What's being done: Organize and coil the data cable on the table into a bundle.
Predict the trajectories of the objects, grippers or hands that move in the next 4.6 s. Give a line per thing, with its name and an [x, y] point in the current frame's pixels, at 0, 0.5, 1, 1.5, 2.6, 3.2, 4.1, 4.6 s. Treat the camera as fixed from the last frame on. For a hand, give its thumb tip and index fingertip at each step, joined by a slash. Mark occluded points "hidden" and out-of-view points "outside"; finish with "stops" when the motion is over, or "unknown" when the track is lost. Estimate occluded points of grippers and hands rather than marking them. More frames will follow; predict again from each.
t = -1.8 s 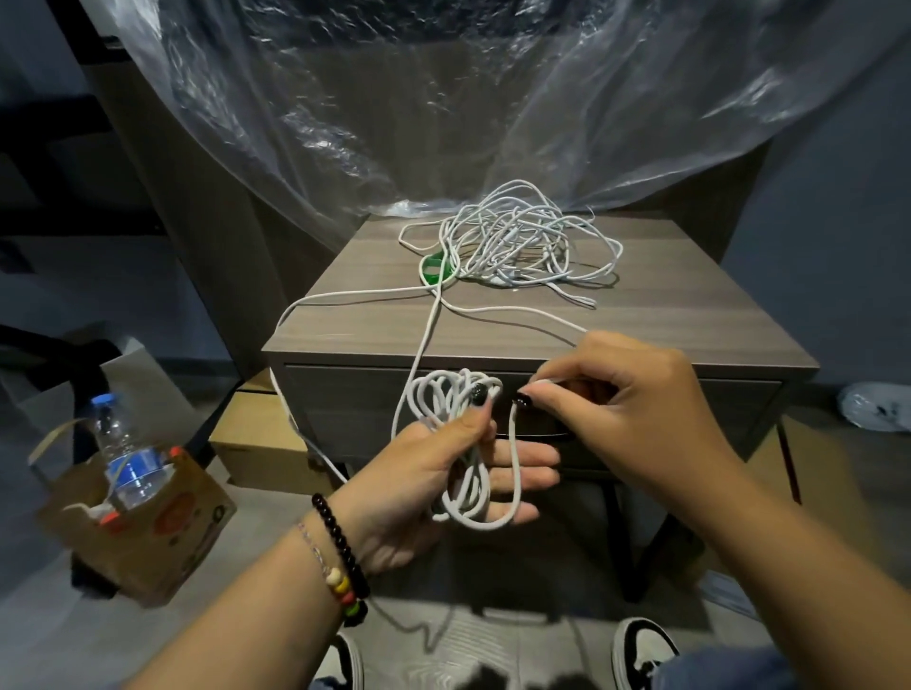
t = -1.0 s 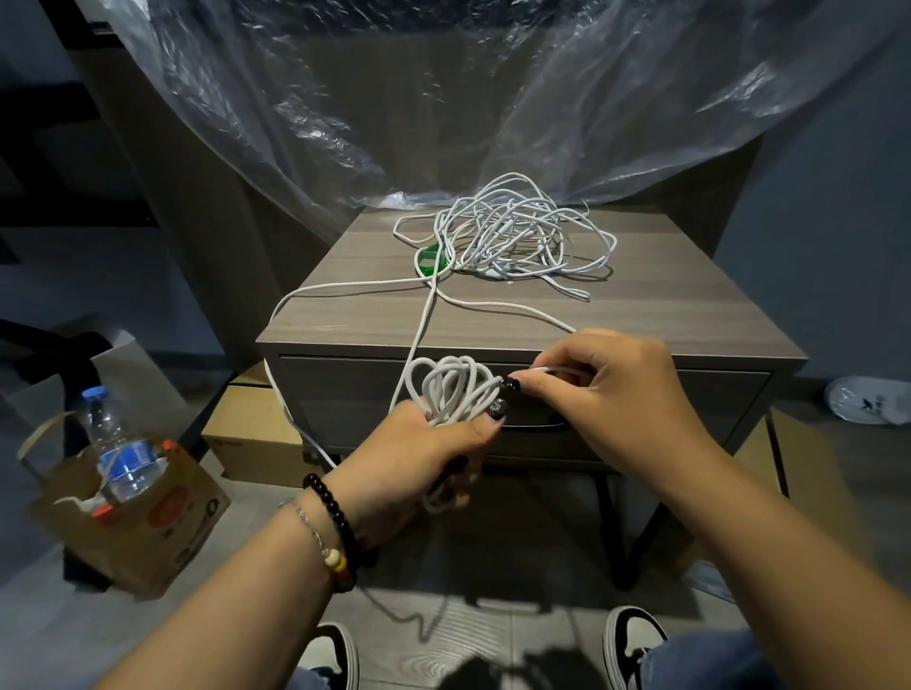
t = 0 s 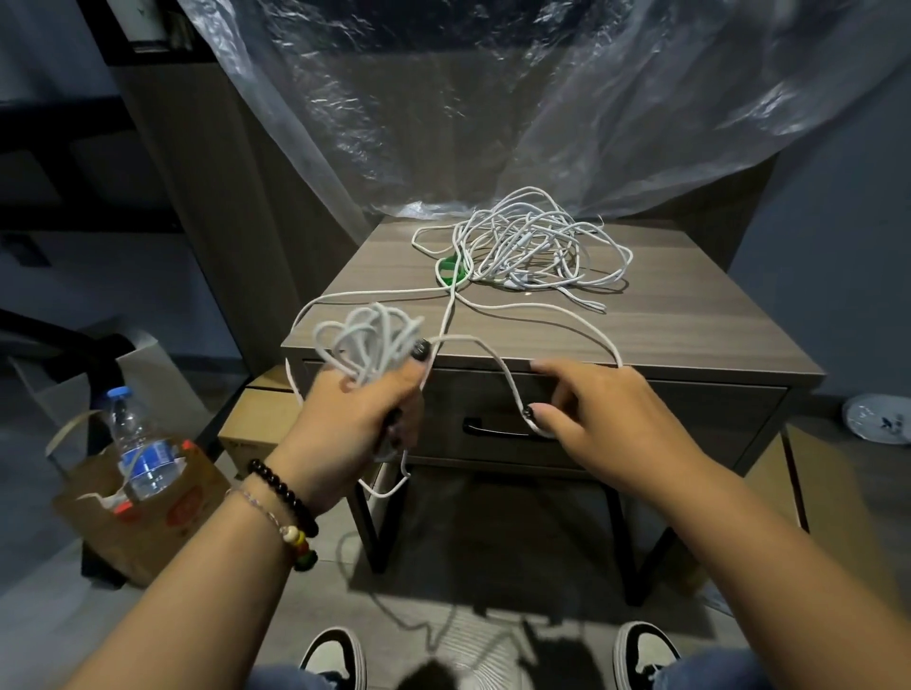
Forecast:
white data cable: [373, 346] [325, 325] [407, 364] [418, 361] [383, 349] [340, 341] [341, 329] [411, 371]
left hand: [435, 368]/[412, 381] [386, 323]/[388, 344] [449, 341]/[465, 382] [438, 352]/[445, 407] [371, 303]/[416, 332] [323, 292]/[364, 324] [391, 297]/[399, 328] [488, 413]/[446, 410]
right hand: [527, 401]/[521, 354] [508, 377]/[508, 406] [494, 382]/[475, 355] [480, 424]/[466, 403] [458, 398]/[451, 403] [436, 414]/[418, 415] [476, 291]/[474, 283] [470, 291]/[463, 293]

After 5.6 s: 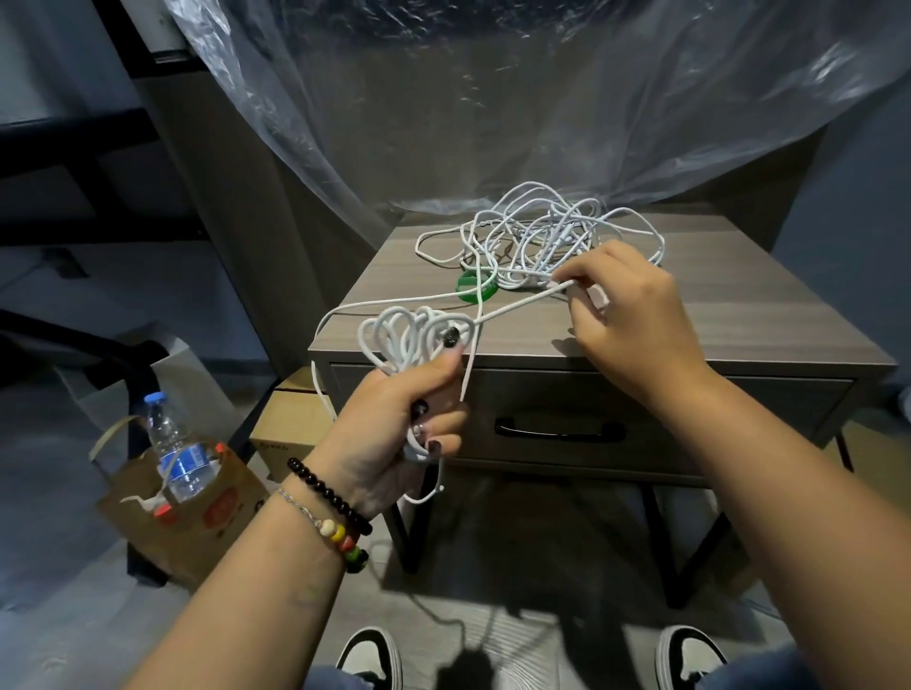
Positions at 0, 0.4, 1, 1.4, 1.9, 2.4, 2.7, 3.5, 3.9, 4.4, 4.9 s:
white data cable: [414, 343] [331, 343] [355, 345] [356, 345] [350, 343] [366, 351] [428, 361] [426, 360] [359, 343] [424, 385] [469, 420]
left hand: [462, 350]/[441, 377] [385, 331]/[375, 357] [402, 328]/[412, 341] [417, 355]/[425, 340] [405, 329]/[412, 337] [424, 344]/[430, 364] [491, 389]/[474, 387] [485, 373]/[492, 400] [393, 312]/[412, 354] [474, 390]/[478, 414] [527, 474]/[532, 468]
right hand: [576, 287]/[560, 277] [517, 284]/[515, 288] [475, 434]/[460, 417] [476, 442]/[455, 427] [469, 448]/[456, 450] [474, 462]/[447, 448] [517, 358]/[496, 308] [522, 359]/[502, 315] [499, 394]/[489, 407] [505, 393]/[500, 376] [534, 359]/[534, 337]

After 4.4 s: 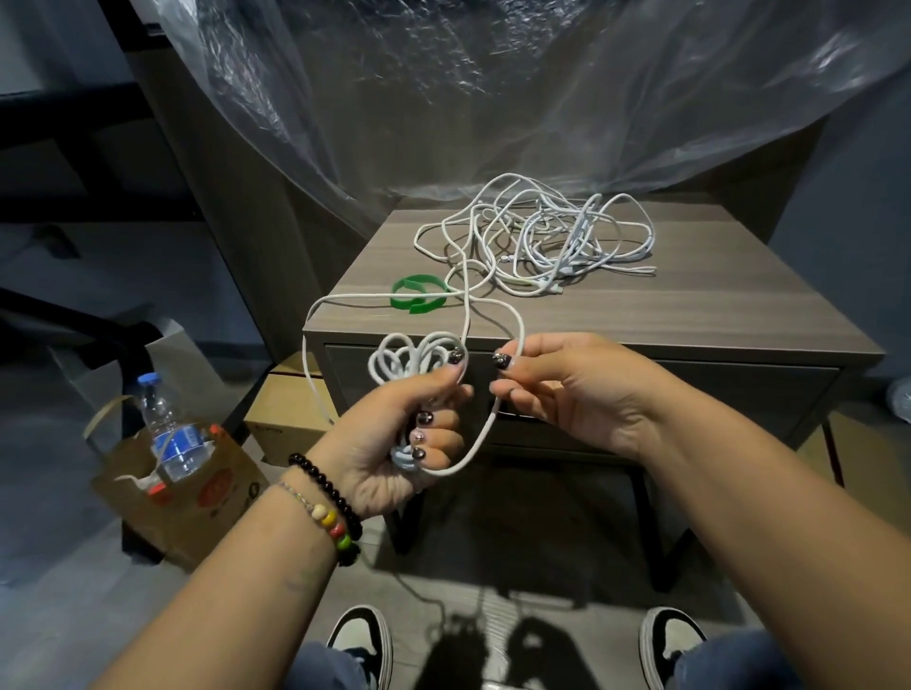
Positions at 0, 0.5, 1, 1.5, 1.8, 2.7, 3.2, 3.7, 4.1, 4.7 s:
white data cable: [417, 364] [461, 400] [444, 402] [381, 359] [367, 353] [358, 348] [318, 355] [412, 343] [479, 393] [488, 425]
left hand: [466, 370]/[470, 394] [517, 453]/[523, 448] [487, 431]/[475, 440] [432, 371]/[434, 380] [430, 337]/[419, 358] [412, 336]/[416, 351] [361, 331]/[371, 351] [474, 356]/[458, 379] [523, 442]/[527, 425] [472, 428]/[476, 432]
right hand: [498, 375]/[493, 357] [527, 342]/[528, 319] [551, 301]/[549, 277] [625, 260]/[610, 253] [563, 318]/[547, 308] [481, 453]/[432, 457] [481, 399]/[449, 463] [603, 334]/[591, 328] [583, 314]/[575, 312] [608, 262]/[595, 259]

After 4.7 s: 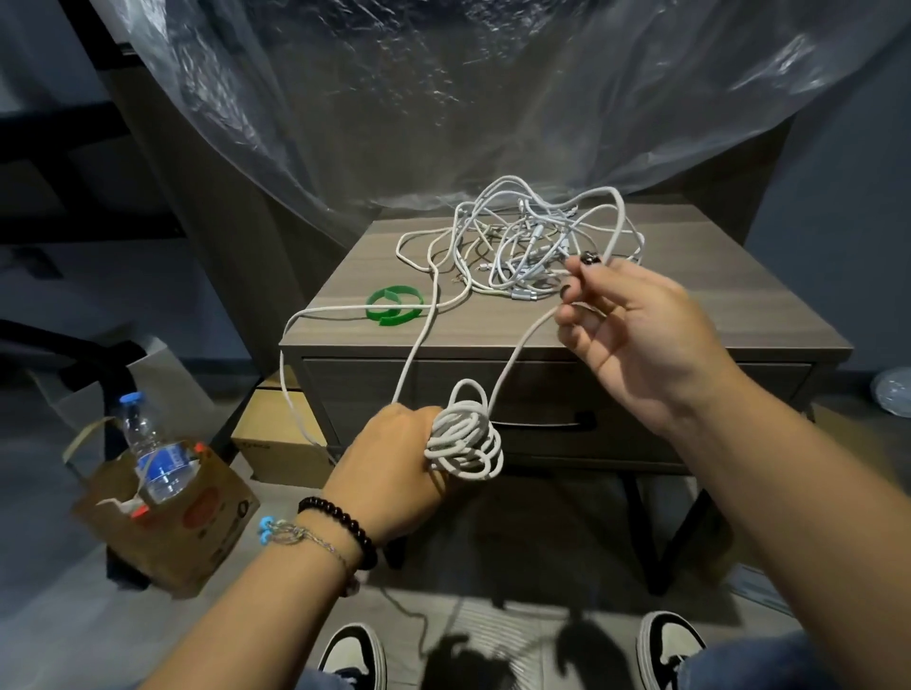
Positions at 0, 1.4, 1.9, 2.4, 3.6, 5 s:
white data cable: [464, 434] [373, 361] [343, 329] [337, 342] [510, 448] [452, 395]
left hand: [451, 438]/[455, 442] [426, 334]/[446, 359] [418, 325]/[416, 344] [361, 293]/[384, 321] [549, 509]/[521, 494] [471, 412]/[450, 433]
right hand: [577, 267]/[562, 264] [483, 365]/[472, 350] [448, 407]/[428, 398] [529, 316]/[508, 341] [599, 295]/[598, 316] [585, 411]/[556, 320]

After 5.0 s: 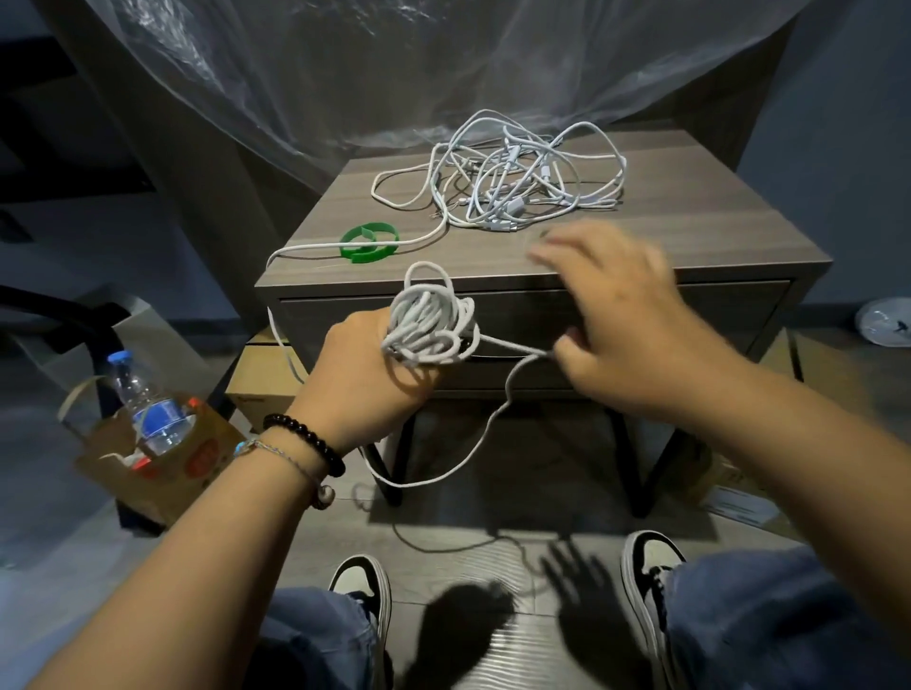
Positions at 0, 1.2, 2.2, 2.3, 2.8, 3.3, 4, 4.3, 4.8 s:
white data cable: [430, 323] [426, 320] [337, 304] [335, 303] [348, 282] [360, 284] [357, 287] [362, 294] [419, 295]
left hand: [449, 338]/[430, 361] [469, 292]/[486, 355] [311, 247]/[357, 278] [308, 242]/[354, 281] [343, 223]/[384, 275] [429, 289]/[408, 298] [409, 280]/[412, 290] [366, 256]/[400, 276] [456, 327]/[482, 328]
right hand: [563, 333]/[533, 242] [482, 337]/[472, 340] [455, 391]/[486, 423] [462, 393]/[488, 424] [498, 377]/[489, 394] [512, 353]/[508, 361] [506, 371]/[510, 384] [498, 390]/[504, 408] [537, 314]/[574, 327]

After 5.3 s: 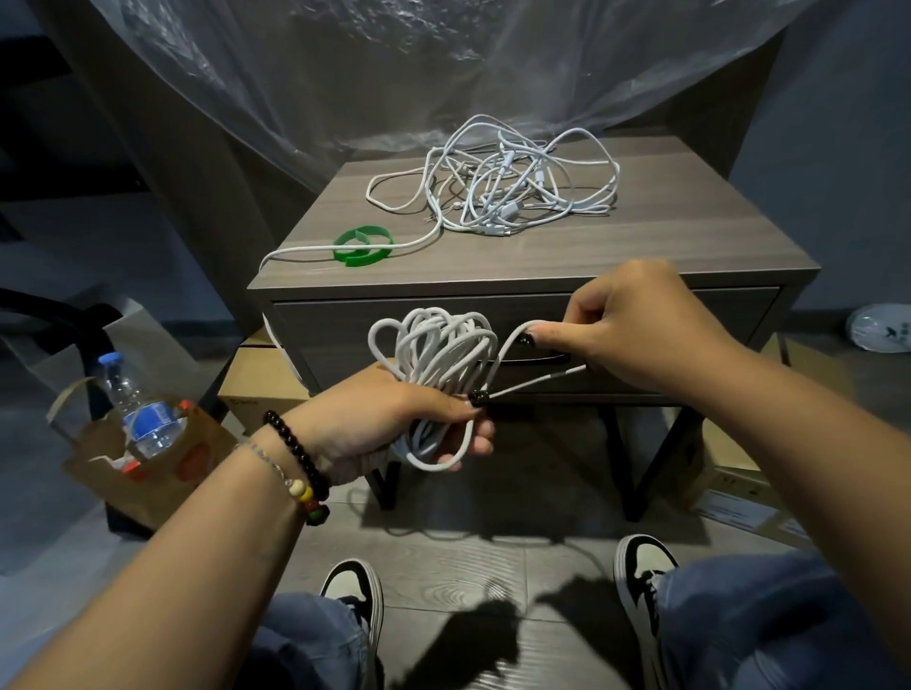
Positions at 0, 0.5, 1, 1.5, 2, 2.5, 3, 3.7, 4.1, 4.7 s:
white data cable: [441, 360] [455, 353] [465, 370] [301, 280] [397, 321] [388, 327] [413, 321] [355, 300] [335, 286] [419, 327]
left hand: [477, 415]/[492, 409] [496, 409]/[515, 391] [470, 388]/[458, 386] [300, 292]/[295, 294] [452, 339]/[448, 342] [418, 286]/[444, 338] [476, 332]/[460, 335] [330, 254]/[403, 277] [306, 226]/[398, 274] [449, 323]/[510, 371]
right hand: [521, 328]/[565, 349] [535, 303]/[573, 329] [538, 330]/[552, 339] [495, 344]/[496, 385] [496, 320]/[483, 325] [491, 380]/[484, 380] [486, 417]/[474, 413] [415, 410]/[410, 456] [504, 356]/[500, 374] [544, 328]/[540, 327]

